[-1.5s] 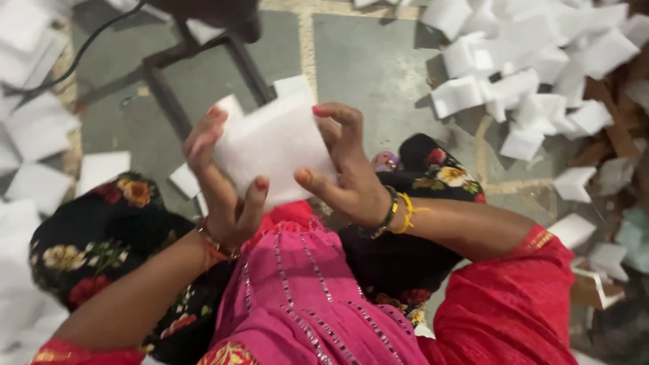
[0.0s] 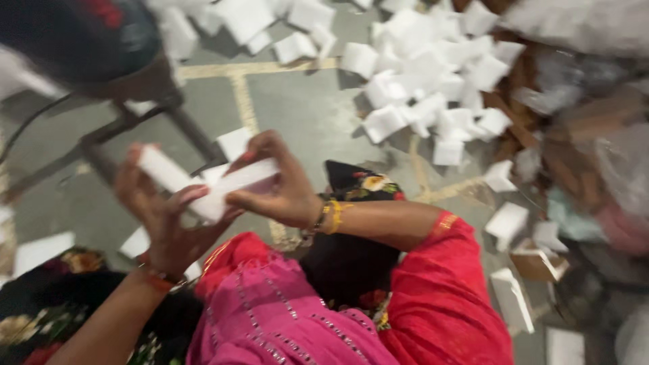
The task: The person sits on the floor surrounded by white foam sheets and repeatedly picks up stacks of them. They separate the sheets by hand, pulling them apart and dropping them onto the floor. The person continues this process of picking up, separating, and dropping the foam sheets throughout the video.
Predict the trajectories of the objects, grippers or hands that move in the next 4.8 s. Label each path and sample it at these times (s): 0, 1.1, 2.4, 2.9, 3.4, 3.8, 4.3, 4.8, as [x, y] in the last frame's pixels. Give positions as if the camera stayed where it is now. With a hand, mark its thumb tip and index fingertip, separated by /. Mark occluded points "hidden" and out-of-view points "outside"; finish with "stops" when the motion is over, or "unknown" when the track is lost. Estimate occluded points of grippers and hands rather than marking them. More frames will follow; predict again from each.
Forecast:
white foam corner piece: [211, 188] [211, 149] [213, 117] [224, 171] [233, 185] [234, 193] [220, 154] [234, 230]
left hand: [239, 205]/[201, 186] [205, 170]/[152, 124] [155, 110]/[194, 96] [193, 213]/[175, 176] [240, 237]/[192, 208] [234, 236]/[215, 217] [227, 207]/[190, 176] [132, 223]/[149, 184]
right hand: [230, 200]/[248, 157] [219, 172]/[234, 107] [213, 121]/[228, 64] [245, 213]/[262, 171] [278, 236]/[283, 207] [263, 195]/[250, 180] [246, 150]/[237, 132] [248, 227]/[222, 176]

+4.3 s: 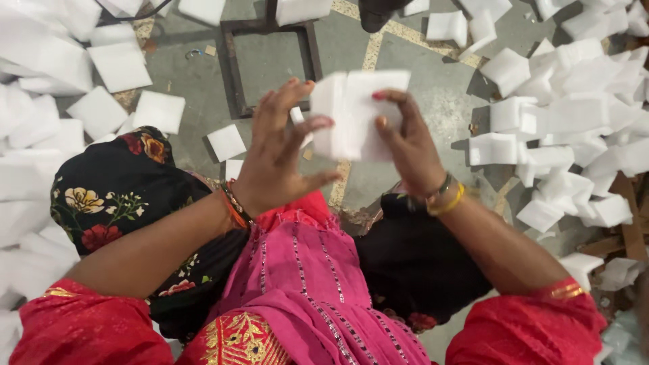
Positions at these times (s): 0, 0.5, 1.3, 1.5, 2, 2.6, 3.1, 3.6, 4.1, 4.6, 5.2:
white foam corner piece: [357, 115] [325, 194] hidden hidden hidden hidden hidden hidden hidden hidden hidden
L-shaped white foam piece: [300, 124] [300, 124] [300, 124] [300, 124] [301, 147] [301, 175] [356, 169] [352, 192] [343, 167] [352, 141] [359, 156]
flat white foam square: [234, 169] [234, 169] [234, 169] [234, 169] [237, 184] [340, 206] [484, 187] [409, 140] [308, 150] [284, 118] [310, 109]
left hand: [339, 173]/[327, 124] [262, 147]/[286, 112] [248, 102]/[245, 98] [271, 101]/[266, 93] [264, 98]/[256, 96] [306, 145]/[297, 119] [330, 164]/[343, 166] [301, 142]/[343, 133] [321, 141]/[359, 171] [295, 121]/[320, 83] [313, 135]/[327, 85]
right hand: [378, 122]/[379, 98] [337, 197]/[346, 137] [467, 130]/[465, 113] [342, 139]/[345, 122] [261, 172]/[263, 152] [337, 192]/[322, 187] [340, 223]/[318, 198] [370, 204]/[330, 209] [371, 204]/[329, 176] [338, 202]/[407, 110] [340, 203]/[416, 122]

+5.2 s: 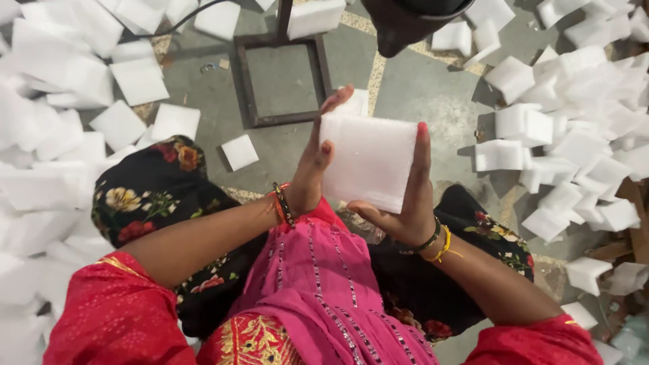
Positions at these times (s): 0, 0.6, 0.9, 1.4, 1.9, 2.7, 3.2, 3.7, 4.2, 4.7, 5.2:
L-shaped white foam piece: [373, 162] [419, 98] [421, 74] [418, 86] [363, 124] [384, 117] [390, 122] [399, 129] [410, 59] [367, 117] [384, 137]
flat white foam square: [333, 137] [384, 81] [386, 55] [374, 83] [337, 123] hidden hidden hidden hidden hidden hidden
left hand: [327, 140]/[341, 89] [345, 57]/[382, 43] [360, 11]/outside [353, 68]/[377, 39] [338, 165]/[345, 125] [365, 177]/[350, 103] [365, 175]/[360, 113] [334, 113]/[365, 83] [359, 5]/outside [345, 160]/[357, 118] [347, 214]/[354, 166]
right hand: [353, 205]/[431, 126] [410, 124]/[436, 67] [436, 71]/[455, 32] [400, 134]/[461, 69] [352, 214]/[419, 135] [376, 185]/[441, 117] [382, 177]/[440, 134] [386, 148]/[440, 108] [432, 29]/[442, 12] [380, 178]/[431, 148] [367, 217]/[412, 205]

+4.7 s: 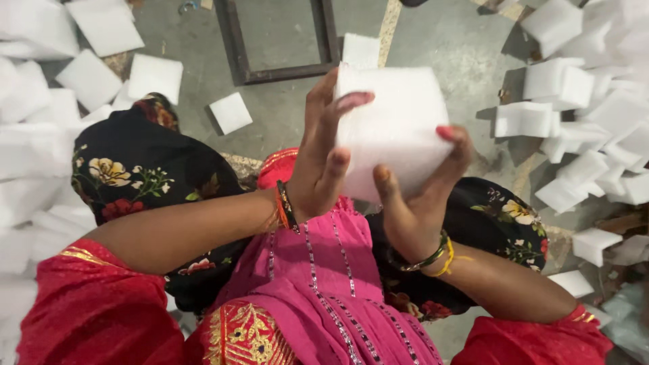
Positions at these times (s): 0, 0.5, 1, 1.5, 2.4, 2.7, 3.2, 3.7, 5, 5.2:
L-shaped white foam piece: [390, 127] [380, 154] [370, 138] [357, 148] hidden hidden hidden hidden hidden hidden
L-shaped white foam piece: outside outside outside outside outside outside outside [335, 103] [356, 114] [353, 161]
L-shaped white foam piece: hidden hidden hidden hidden hidden hidden hidden [305, 119] [339, 79] [339, 79]
left hand: [344, 148]/[359, 96] [344, 208]/[353, 154] [353, 118]/[363, 105] [333, 106]/[388, 138] [359, 264]/[360, 239] [346, 205]/[345, 184] [340, 182]/[334, 154] [335, 189]/[330, 175] [317, 143]/[344, 132] [303, 101]/[354, 132]
right hand: [380, 165]/[441, 134] [364, 205]/[415, 197] [408, 156]/[440, 90] [391, 148]/[402, 81] [480, 87]/[490, 80] outside outside [313, 139]/[313, 125] [355, 173]/[370, 160] [359, 195]/[353, 200]

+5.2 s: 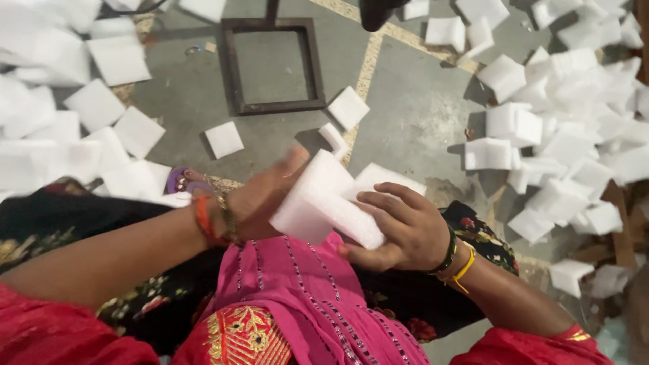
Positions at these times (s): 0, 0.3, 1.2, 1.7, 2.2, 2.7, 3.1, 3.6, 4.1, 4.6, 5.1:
L-shaped white foam piece: [340, 200] [360, 165] [355, 116] [377, 84] [364, 137] [337, 203] [335, 204] [332, 202] [333, 171] [330, 160] [356, 159]
left hand: [295, 150]/[342, 173] [303, 140]/[332, 107] [283, 81]/[322, 53] [327, 13]/[362, 14] [303, 110]/[331, 76] [307, 210]/[306, 170] [315, 212]/[307, 170] [319, 208]/[303, 165] [323, 208]/[282, 117] [305, 166]/[295, 109] [300, 108]/[342, 97]
right hand: [351, 230]/[345, 236] [354, 207]/[428, 138] [358, 145]/[406, 80] [397, 82]/[428, 38] [364, 176]/[421, 109] [337, 244]/[389, 184] [336, 244]/[387, 185] [335, 244]/[382, 182] [344, 194]/[375, 120] [325, 200]/[375, 134] [337, 187]/[393, 151]

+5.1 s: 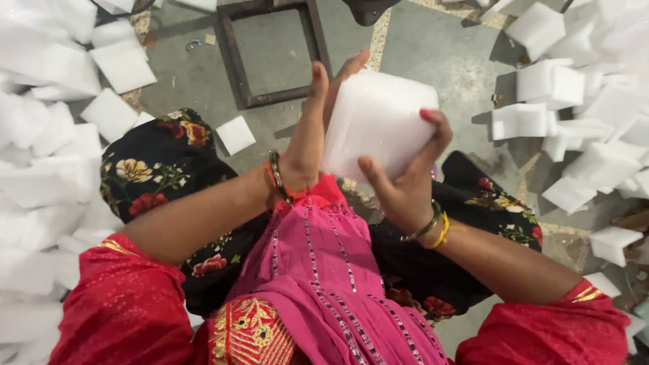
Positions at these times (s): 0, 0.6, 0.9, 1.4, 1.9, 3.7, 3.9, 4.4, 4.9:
L-shaped white foam piece: [380, 127] [400, 29] [391, 33] [381, 125] [400, 194] hidden hidden hidden hidden
L-shaped white foam piece: [315, 114] [315, 114] [315, 114] [315, 114] [315, 114] [335, 108] [339, 108] [341, 61] [348, 113]
flat white foam square: [345, 78] [345, 78] [345, 78] [345, 78] [345, 78] [345, 78] [345, 78] outside [334, 67]
left hand: [316, 72]/[365, 57] outside outside [319, 124]/[343, 90] [302, 235]/[354, 210] [174, 2]/[202, 12] outside outside outside/[209, 2]
right hand: [361, 159]/[423, 115] [419, 15]/outside [408, 27]/outside [374, 172]/[418, 138] [370, 237]/[400, 207] [333, 106]/[353, 101] [345, 101]/[352, 99] [348, 54]/[369, 40] [347, 116]/[364, 88]

